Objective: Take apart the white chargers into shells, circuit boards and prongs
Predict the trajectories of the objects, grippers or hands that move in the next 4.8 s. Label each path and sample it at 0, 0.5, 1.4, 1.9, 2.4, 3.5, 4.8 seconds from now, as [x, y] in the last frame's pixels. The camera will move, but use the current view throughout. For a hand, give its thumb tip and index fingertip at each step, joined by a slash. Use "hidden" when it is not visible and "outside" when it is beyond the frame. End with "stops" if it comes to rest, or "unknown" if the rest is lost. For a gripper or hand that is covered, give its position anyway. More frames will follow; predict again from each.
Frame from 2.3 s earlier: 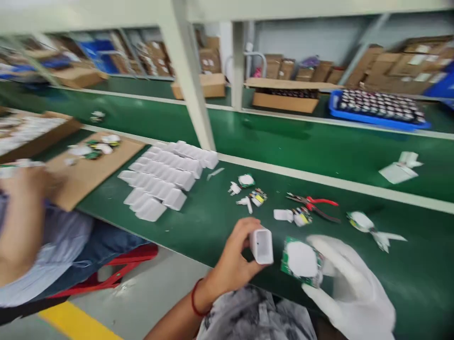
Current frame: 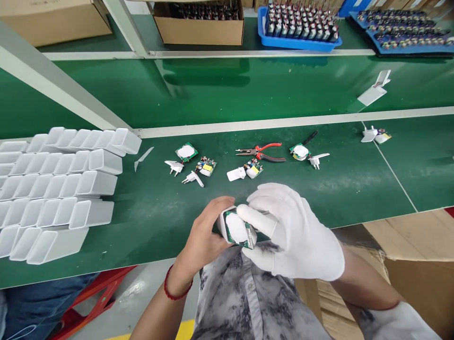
white charger shell: [228, 225] [228, 227] [225, 223] [246, 208] [242, 211] [245, 224] [243, 102]
green circuit board with white plug prongs: [239, 228] [238, 228] [231, 219] [258, 203] [252, 204] [250, 220] [247, 90]
right hand: [250, 234]/[248, 225] [249, 235]/[251, 234] [242, 243]/[245, 191] [257, 213]/[244, 187] [251, 209]/[240, 191] [236, 224]/[230, 202] [230, 100]/[241, 98]

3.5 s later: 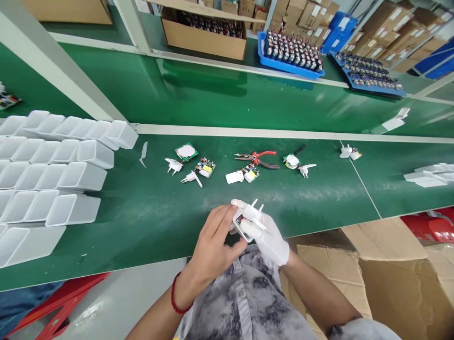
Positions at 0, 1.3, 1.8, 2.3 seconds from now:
white charger shell: [243, 226] [243, 112] [255, 113] [255, 113]
green circuit board with white plug prongs: [249, 221] [248, 101] [259, 102] [259, 102]
right hand: [239, 223]/[231, 203] [233, 108]/[243, 108] [257, 176]/[240, 170] [250, 181]/[241, 161]

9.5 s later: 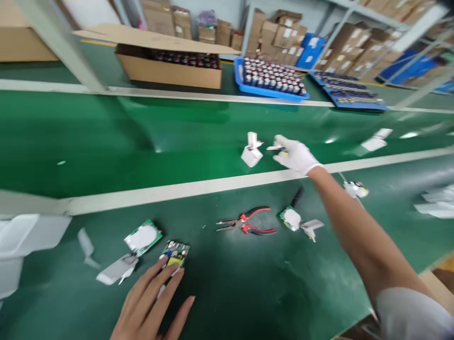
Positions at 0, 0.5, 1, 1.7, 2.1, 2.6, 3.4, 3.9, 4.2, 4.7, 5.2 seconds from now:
white charger shell: hidden hidden [147, 270] [236, 282] [239, 290] [244, 288] [253, 291] [252, 284] [254, 289] [252, 287] [241, 280]
green circuit board with white plug prongs: [284, 154] [303, 183] [340, 238] [299, 315] outside outside [263, 324] [257, 305] [260, 307] [258, 298] [249, 285]
left hand: [185, 296]/[189, 271] outside outside outside outside outside outside outside outside outside outside

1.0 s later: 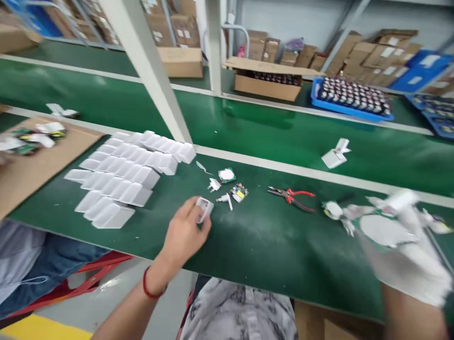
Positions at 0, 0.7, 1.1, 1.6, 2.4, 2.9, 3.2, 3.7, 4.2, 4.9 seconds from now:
white charger shell: [204, 210] [258, 256] [260, 262] [264, 263] [271, 271] [272, 265] [272, 270] [271, 267] [263, 256] [275, 248]
green circuit board with white plug prongs: [383, 229] [322, 259] [288, 275] [286, 274] [282, 273] [280, 262] [281, 267] [280, 264] [273, 254] [285, 241]
left hand: [205, 211]/[205, 213] [273, 263]/[284, 241] [281, 275]/[299, 252] [279, 273]/[299, 252] [279, 280]/[293, 258] [274, 267]/[286, 248] [271, 270]/[285, 250] [275, 267]/[283, 247] [275, 266]/[282, 242] [267, 262]/[272, 234]

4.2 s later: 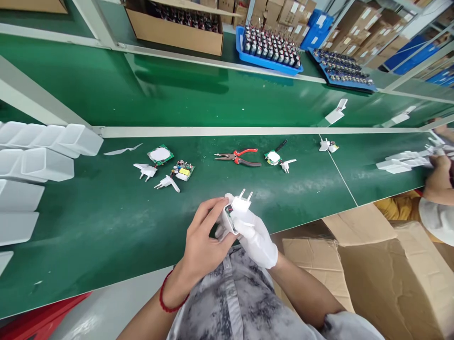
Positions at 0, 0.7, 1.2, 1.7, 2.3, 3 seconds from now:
white charger shell: [232, 219] [240, 208] [243, 110] stops
green circuit board with white plug prongs: [238, 213] [248, 199] [249, 99] [248, 100] stops
white charger shell: hidden hidden hidden hidden outside [176, 219]
green circuit board with white plug prongs: [183, 171] [183, 171] [183, 171] [183, 171] [194, 173] [226, 212]
left hand: [232, 223]/[230, 200] [223, 224]/[220, 197] unknown
right hand: [231, 218]/[222, 204] [221, 209]/[217, 202] [215, 107]/[215, 109] unknown

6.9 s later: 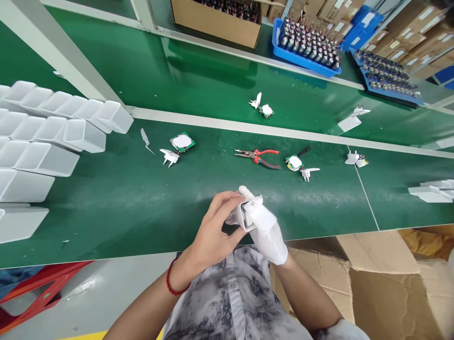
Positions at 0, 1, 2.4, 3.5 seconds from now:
white charger shell: [241, 215] [243, 206] [284, 115] [284, 115]
green circuit board with white plug prongs: [249, 212] [251, 202] [289, 106] [289, 106]
green circuit board with white plug prongs: [266, 110] [266, 110] [319, 111] [279, 175]
green circuit board with white plug prongs: outside outside hidden [173, 173]

